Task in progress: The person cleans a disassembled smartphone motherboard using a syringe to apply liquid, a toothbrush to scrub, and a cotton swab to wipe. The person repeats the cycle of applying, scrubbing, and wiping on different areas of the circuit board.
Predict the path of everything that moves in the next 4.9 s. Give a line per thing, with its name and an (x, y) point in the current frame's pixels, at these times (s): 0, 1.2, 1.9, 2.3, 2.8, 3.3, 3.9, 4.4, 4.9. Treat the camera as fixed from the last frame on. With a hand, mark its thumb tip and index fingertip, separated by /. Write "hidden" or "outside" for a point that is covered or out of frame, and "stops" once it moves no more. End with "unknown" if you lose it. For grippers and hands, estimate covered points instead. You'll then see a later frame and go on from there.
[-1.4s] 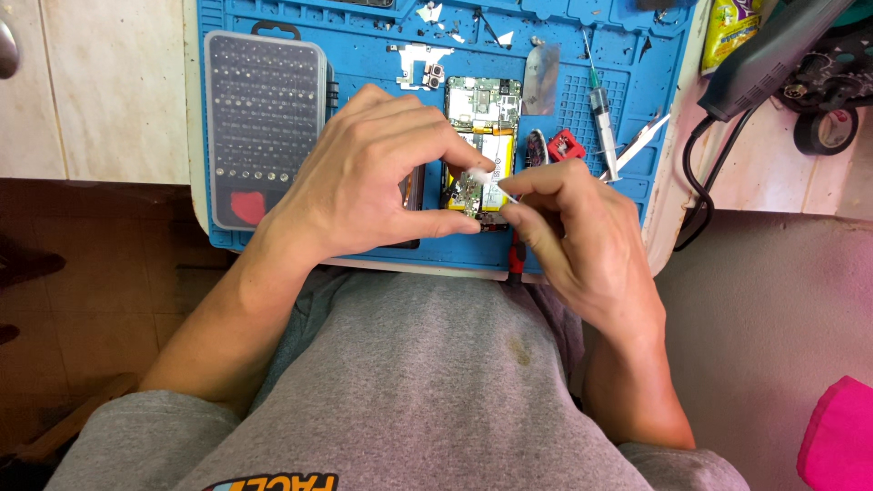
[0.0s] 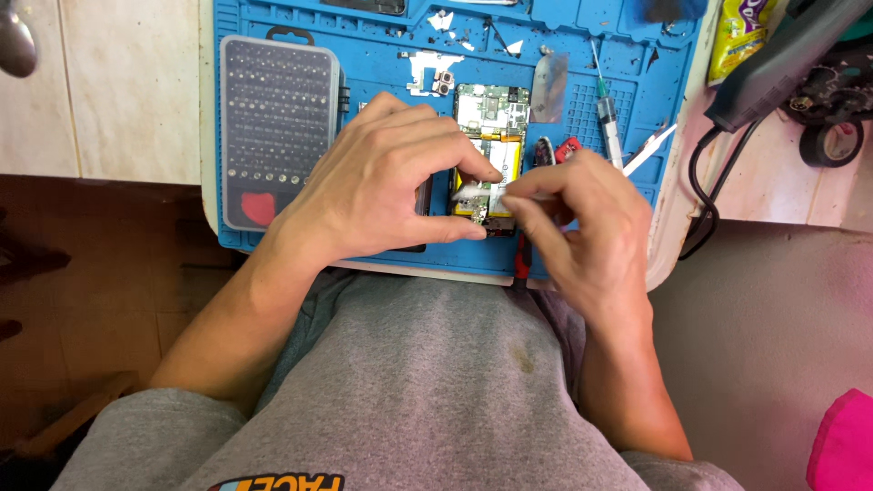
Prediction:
white cotton swab: (498, 196) (505, 206) (519, 191) (519, 205) (514, 206) (514, 222) (508, 231) (500, 239) (492, 242)
left hand: (487, 236)/(483, 181) (489, 236)/(484, 179) (487, 238)/(485, 182) (488, 238)/(489, 179) (487, 242)/(489, 179) (486, 242)/(488, 178) (481, 254)/(482, 186) stops
right hand: (508, 191)/(517, 200) (521, 207)/(526, 217) (533, 190)/(542, 201) (522, 204)/(530, 212) (522, 204)/(535, 215) (517, 223)/(535, 231) (519, 228)/(529, 236) (508, 234)/(517, 245) (509, 233)/(511, 246)

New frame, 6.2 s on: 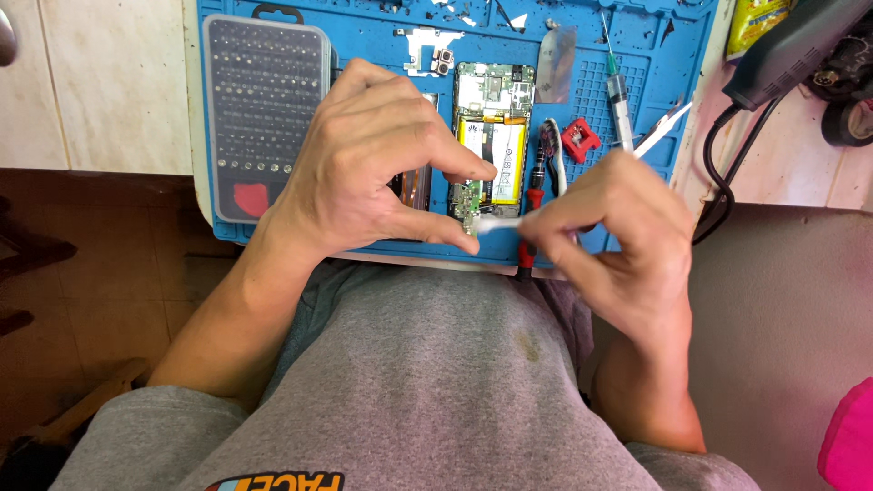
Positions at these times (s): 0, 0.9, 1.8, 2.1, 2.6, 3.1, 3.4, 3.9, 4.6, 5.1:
small green circuit board: (469, 205) (472, 206) (476, 203) (476, 199) (476, 195) (475, 194) (475, 191) (476, 193) (486, 194) (476, 195)
white cotton swab: (513, 222) (513, 189) (508, 193) (511, 191) (517, 185) (516, 211) (514, 214) (543, 205) (553, 210) (529, 192)
left hand: (485, 248)/(479, 172) (487, 246)/(491, 174) (487, 241)/(493, 169) (487, 238)/(492, 161) (488, 234)/(494, 159) (488, 236)/(491, 159) (486, 229)/(494, 156) (484, 235)/(496, 161) (485, 252)/(490, 174) (494, 226)/(489, 163)
right hand: (526, 212)/(530, 230) (521, 190)/(537, 195) (507, 195)/(524, 204) (518, 196)/(526, 197) (527, 184)/(546, 196) (516, 213)/(541, 222) (523, 215)/(539, 217) (544, 199)/(541, 197) (488, 202)/(506, 207) (485, 199)/(499, 205)

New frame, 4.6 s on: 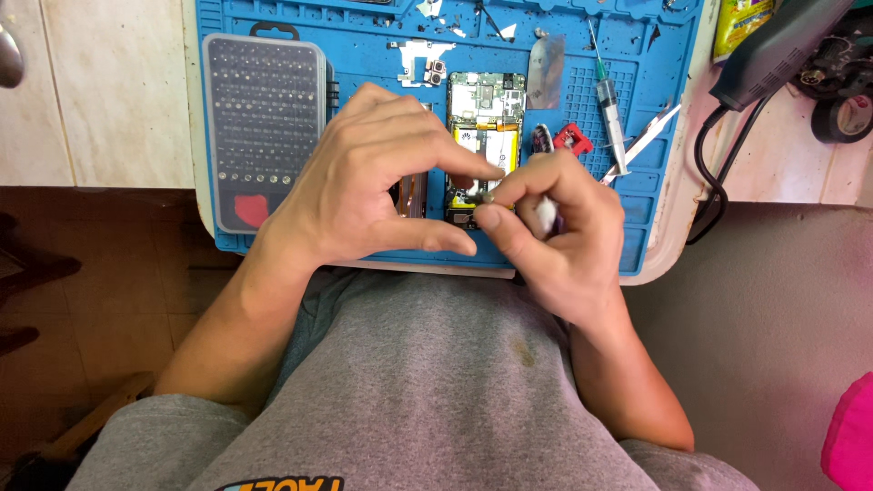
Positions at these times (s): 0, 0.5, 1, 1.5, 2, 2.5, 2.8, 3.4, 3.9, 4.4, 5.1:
small green circuit board: (482, 196) (471, 197) (470, 193) (473, 192) (475, 188) (477, 189) (478, 184) (474, 183) (489, 193) (480, 207) (480, 215)
white cotton swab: (547, 210) (523, 193) (517, 194) (574, 161) (576, 185) stops
syringe with green needle: (610, 116) (610, 116) (610, 116) (610, 116) (610, 116) (606, 119) (611, 124) (619, 139) (607, 155) (569, 187) (577, 166)
left hand: (481, 252)/(485, 177) (489, 227)/(483, 166) (497, 213)/(484, 168) (492, 222)/(484, 163) (495, 223)/(480, 162) (491, 222)/(477, 163) (491, 222)/(480, 158) (489, 219)/(477, 156) (496, 234)/(490, 160) (496, 241)/(498, 179) (495, 254)/(497, 190)
right hand: (484, 204)/(502, 209) (481, 201)/(495, 207) (479, 203)/(493, 209) (578, 173)/(579, 184) (573, 193)/(596, 210) (597, 174)/(629, 164) (607, 179)/(646, 166) (617, 183)/(644, 187) (637, 177)/(660, 178) (617, 187)/(633, 195) (560, 190)/(581, 146)

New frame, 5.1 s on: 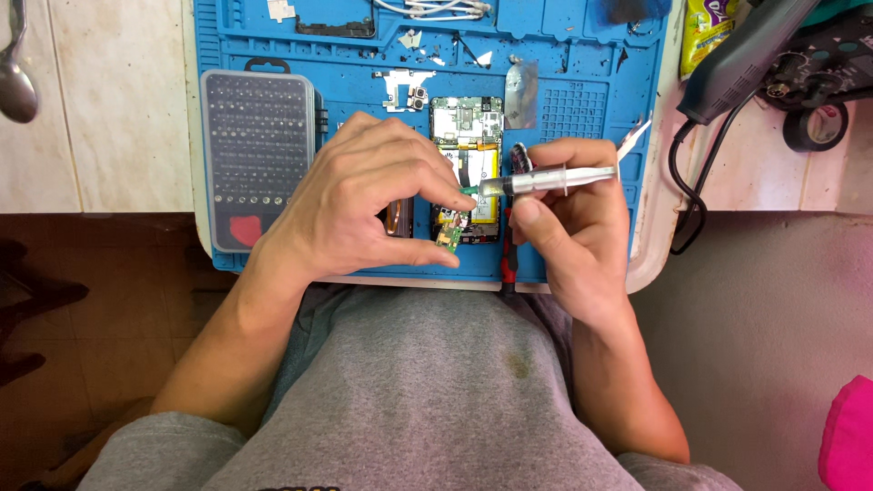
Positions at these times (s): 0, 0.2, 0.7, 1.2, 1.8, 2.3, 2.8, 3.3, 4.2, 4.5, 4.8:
syringe with green needle: (537, 181) (541, 185) (604, 191) (603, 211) (577, 210) (572, 211) (571, 209) (586, 206) (589, 217) stops
left hand: (465, 266)/(465, 206) (465, 264)/(469, 205) (465, 249)/(464, 189) (463, 250)/(451, 178) (458, 256)/(445, 187) (458, 253)/(445, 186) (456, 251)/(446, 185) (458, 249)/(448, 183) (456, 258)/(445, 189) stops
right hand: (524, 204)/(543, 163) (537, 195)/(550, 174) (596, 183)/(612, 181) (607, 205)/(658, 186) (594, 199)/(625, 189) (586, 196)/(619, 189) (586, 193)/(617, 189) (605, 191)/(637, 184) (605, 199)/(642, 190) stops

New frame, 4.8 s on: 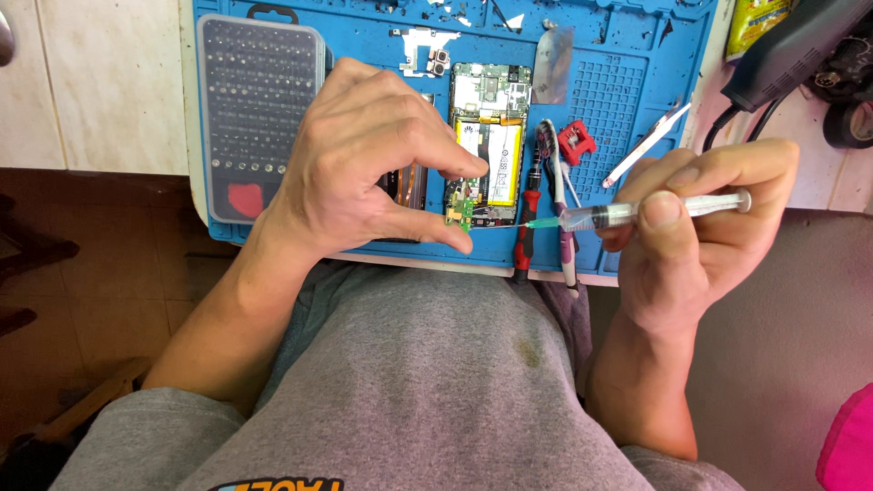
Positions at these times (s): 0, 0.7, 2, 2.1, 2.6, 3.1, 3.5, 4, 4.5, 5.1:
small green circuit board: (461, 205) (464, 204) (468, 197) (467, 197) (478, 186) (468, 184) (464, 186) (469, 189) (462, 191) (464, 197)
syringe with green needle: (634, 213) (637, 199) (649, 190) (655, 190) (626, 147) (607, 140) stops
left hand: (478, 246)/(472, 168) (482, 241)/(477, 166) (485, 235)/(479, 163) (485, 233)/(479, 161) (493, 220)/(485, 152) (484, 220)/(472, 150) (479, 231)/(468, 153) (483, 231)/(471, 156) (478, 236)/(469, 157) (477, 238)/(474, 159)
right hand: (657, 191)/(695, 185) (664, 177)/(702, 177) (679, 172)/(719, 176) (688, 175)/(723, 176) (617, 151)/(643, 178) (591, 168)/(624, 176) (555, 210)/(591, 218) (571, 214)/(599, 224) (566, 232)/(586, 220) (554, 212)/(566, 218)

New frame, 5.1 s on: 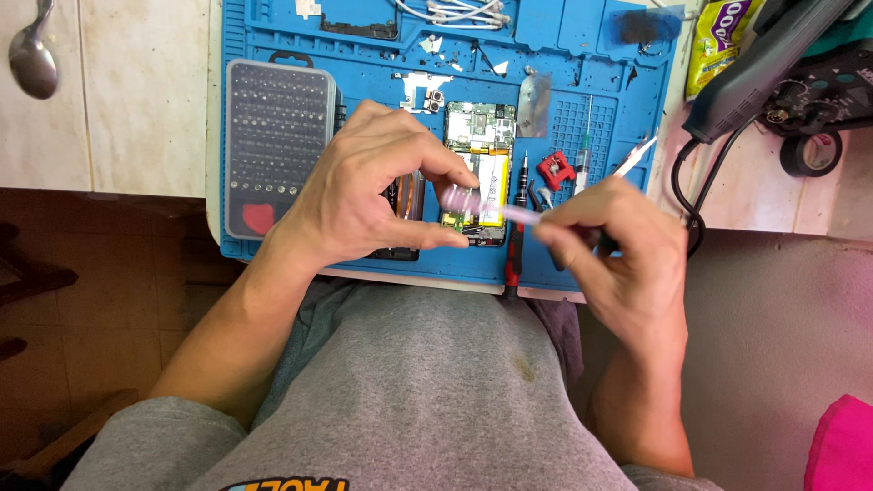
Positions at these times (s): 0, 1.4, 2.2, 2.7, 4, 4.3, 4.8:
right hand: (538, 226)/(549, 231) (517, 240)/(538, 234) (532, 249)/(551, 241) (546, 214)/(565, 219) (511, 240)/(538, 237) (533, 233)/(554, 232) (518, 231)/(535, 225)

